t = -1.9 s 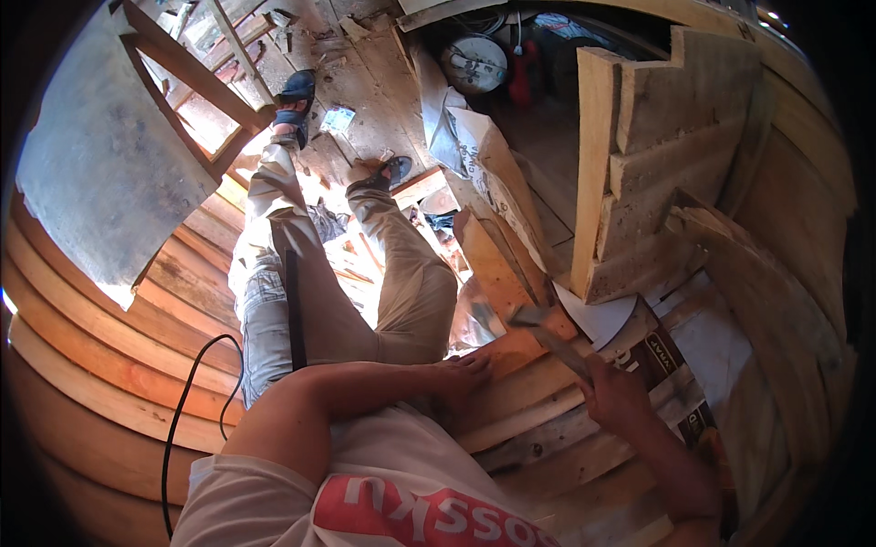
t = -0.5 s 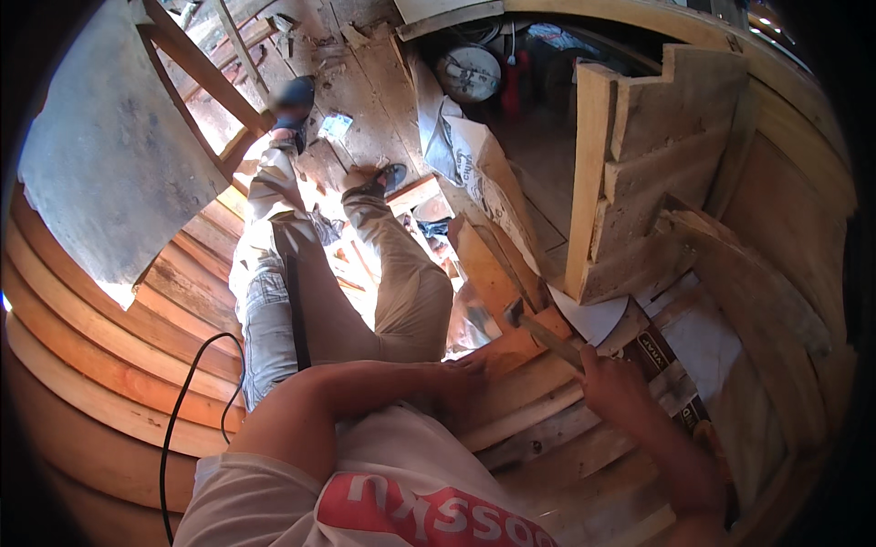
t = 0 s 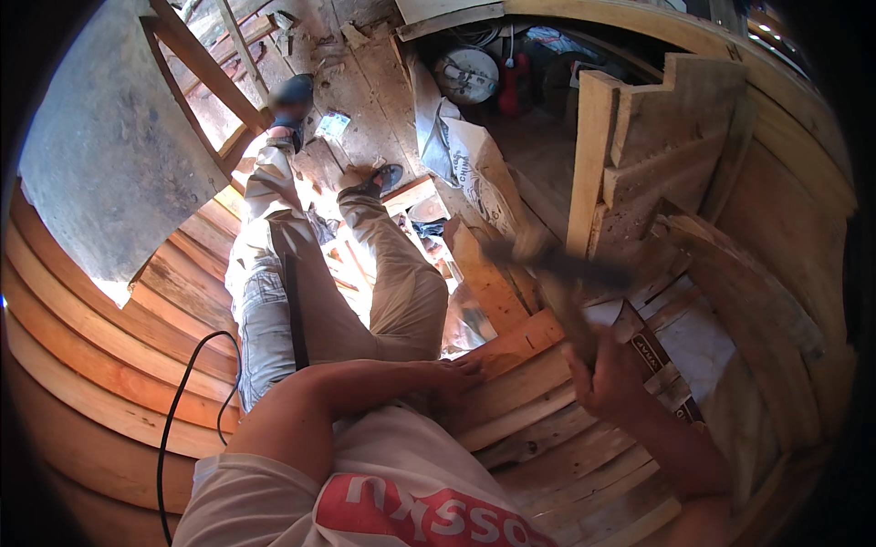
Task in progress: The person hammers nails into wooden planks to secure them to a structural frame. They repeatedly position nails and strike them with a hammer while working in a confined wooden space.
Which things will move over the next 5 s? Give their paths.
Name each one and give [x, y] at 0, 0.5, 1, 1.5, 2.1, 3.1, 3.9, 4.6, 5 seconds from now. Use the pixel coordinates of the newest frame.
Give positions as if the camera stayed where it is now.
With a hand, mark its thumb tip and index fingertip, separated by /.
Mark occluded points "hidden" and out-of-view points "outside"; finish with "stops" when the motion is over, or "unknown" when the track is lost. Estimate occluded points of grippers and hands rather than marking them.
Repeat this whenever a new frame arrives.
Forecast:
claw hammer with wooden handle: [567, 308] [546, 345] [550, 346] [549, 340] [568, 336] [550, 325] [542, 358] [568, 314] [468, 335]
right hand: [572, 362]/[585, 336] [578, 383]/[587, 363] [567, 382]/[580, 362] [580, 371]/[586, 354] [592, 373]/[599, 355] [586, 374]/[592, 355] [575, 390]/[581, 368] [594, 348]/[606, 333] [457, 347]/[474, 336]

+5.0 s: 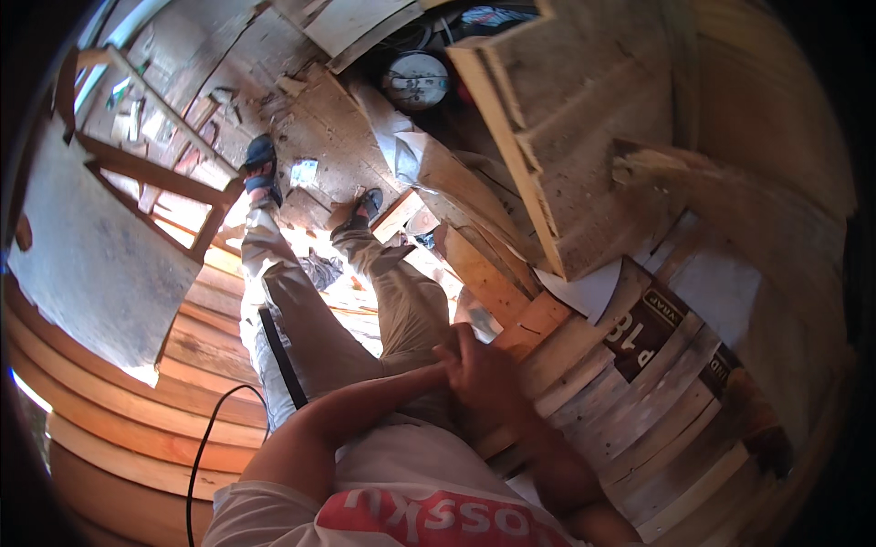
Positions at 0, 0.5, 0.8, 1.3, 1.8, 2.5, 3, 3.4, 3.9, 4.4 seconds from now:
claw hammer with wooden handle: [453, 339] [461, 294] [478, 309] [485, 308] [494, 388] [454, 378] [466, 369] [458, 373] [456, 375] [425, 371]
long narrow wooden plank: [520, 335] [502, 338] [499, 337] [426, 382] stops
left hand: [481, 395]/[496, 369] [509, 334]/[509, 318] [505, 322]/[510, 320] [503, 328]/[512, 324] [505, 318]/[505, 316] [320, 227]/[326, 222] [326, 251]/[330, 244] [283, 261]/[289, 254] [266, 262]/[271, 253] [237, 239]/[238, 238]
right hand: [443, 353]/[461, 338] [454, 348]/[463, 331] [464, 344]/[476, 333] [469, 338]/[485, 318] [477, 433]/[492, 415] [444, 419]/[459, 406] [454, 411]/[466, 404] [453, 413]/[466, 404] [456, 415]/[466, 412] [427, 413]/[439, 405]

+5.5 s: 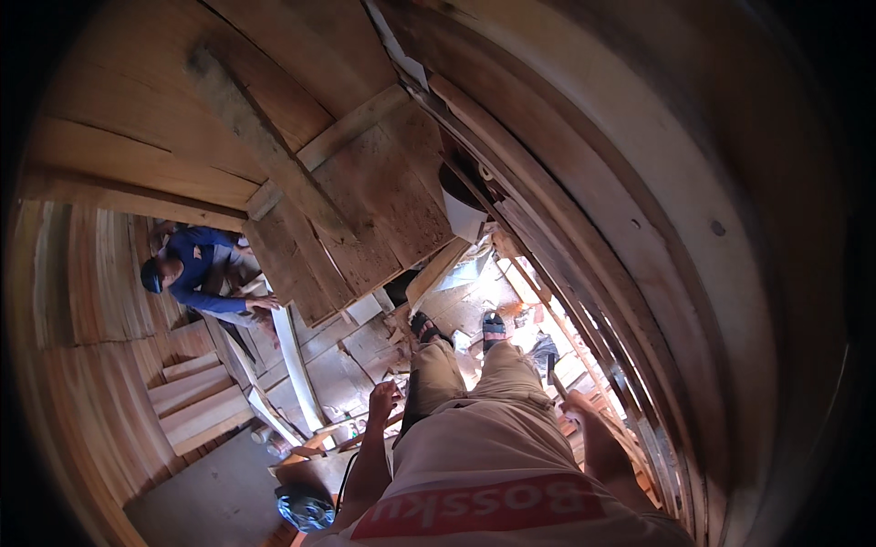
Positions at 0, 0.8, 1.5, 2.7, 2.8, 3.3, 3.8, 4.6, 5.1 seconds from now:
claw hammer with wooden handle: [558, 386] [519, 360] [536, 385] [434, 424] [436, 423] [448, 401] [469, 385] [501, 372] [509, 380]
left hand: [393, 382]/[395, 383] [414, 364]/[411, 368] [400, 366]/[394, 370] [381, 304]/[385, 304] [393, 314]/[398, 315] [494, 305]/[502, 305] [434, 315]/[441, 303] [500, 260]/[512, 252] [506, 258]/[513, 252]
right hand: [561, 406]/[568, 409] [529, 384]/[535, 383] [534, 399]/[537, 403] [411, 439]/[415, 444] [412, 436]/[411, 441] [420, 405]/[420, 406] [455, 389]/[453, 393] [492, 378]/[495, 382] [511, 390]/[513, 391]

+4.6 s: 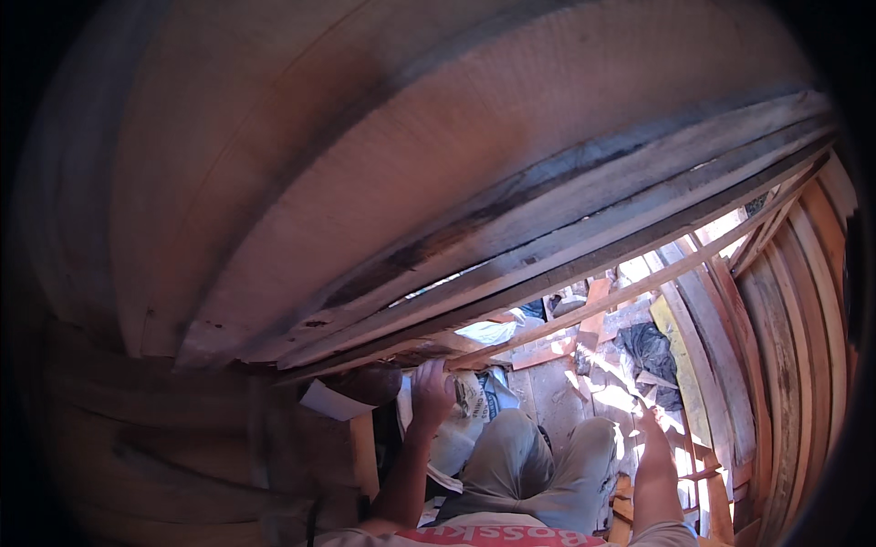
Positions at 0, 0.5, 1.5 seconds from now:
claw hammer with wooden handle: [638, 408] [654, 397] [657, 386]
long narrow wooden plank: [630, 293] [622, 285] [582, 281]
right hand: [639, 422]/[647, 418] [667, 397]/[671, 395] [667, 377]/[667, 379]

